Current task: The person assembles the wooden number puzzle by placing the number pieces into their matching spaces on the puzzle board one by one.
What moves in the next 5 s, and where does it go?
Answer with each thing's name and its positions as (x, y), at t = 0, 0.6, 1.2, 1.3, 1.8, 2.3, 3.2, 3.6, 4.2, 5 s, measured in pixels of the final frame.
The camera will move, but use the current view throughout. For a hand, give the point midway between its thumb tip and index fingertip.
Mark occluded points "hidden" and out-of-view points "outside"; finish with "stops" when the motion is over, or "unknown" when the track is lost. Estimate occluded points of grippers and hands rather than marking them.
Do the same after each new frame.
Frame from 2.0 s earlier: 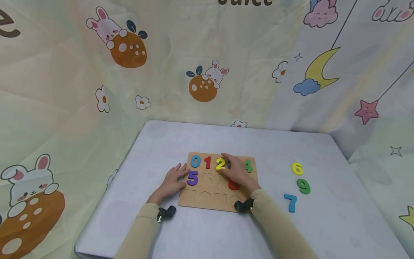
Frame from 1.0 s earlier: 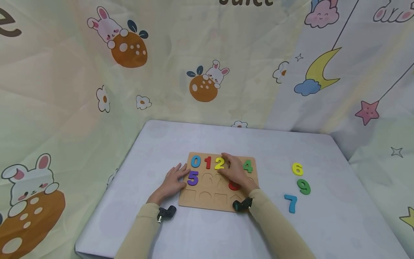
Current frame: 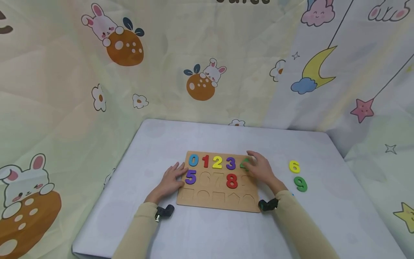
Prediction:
yellow number 6 piece: (294, 166) (294, 166) (294, 166) (294, 165) (294, 166) (293, 167) (277, 168) (269, 169) (251, 168) (233, 170)
right hand: (248, 158) (269, 160) (292, 161) (294, 162) (296, 165) (297, 166) (279, 169) (270, 169) (252, 168) (232, 171)

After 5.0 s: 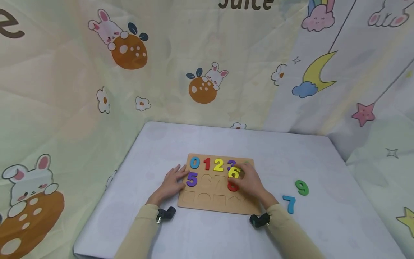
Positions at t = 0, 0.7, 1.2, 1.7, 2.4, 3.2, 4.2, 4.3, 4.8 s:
yellow number 6 piece: (234, 173) (222, 175) (212, 178) (207, 178) stops
right hand: (233, 173) (220, 176) (211, 179) (206, 179) (205, 179) (218, 175) (256, 176) (260, 176) (282, 177)

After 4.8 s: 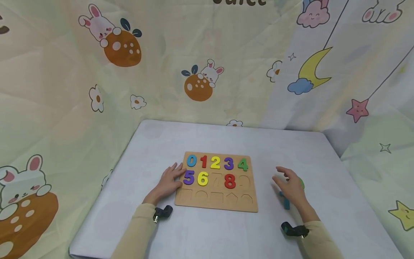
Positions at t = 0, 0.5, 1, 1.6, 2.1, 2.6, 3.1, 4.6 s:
green number 9 piece: (301, 183) (301, 183) (299, 183) (296, 183) (289, 183) (274, 180) (261, 179) (245, 181)
right hand: (278, 174) (292, 177) (301, 182) (299, 184) (292, 183) (275, 179) (262, 179) (246, 181)

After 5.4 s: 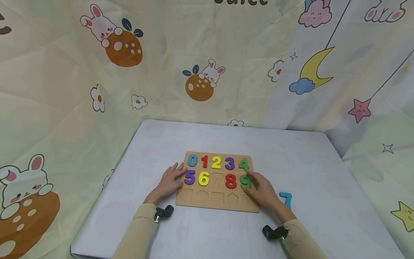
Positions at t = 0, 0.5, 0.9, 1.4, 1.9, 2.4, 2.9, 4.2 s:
blue number 7 piece: (287, 199) (287, 199) (287, 199) (287, 199) (287, 198) (286, 195) (279, 188) (249, 178)
right hand: (247, 182) (257, 181) (276, 180) (287, 188) (288, 198) (286, 195) (280, 186) (249, 178)

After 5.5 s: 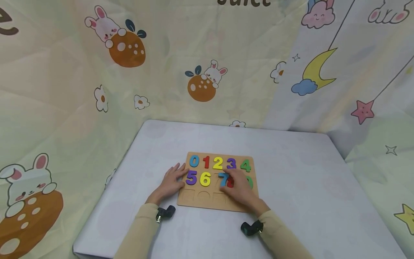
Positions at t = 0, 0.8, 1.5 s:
right hand: (223, 180) (219, 180) (233, 176)

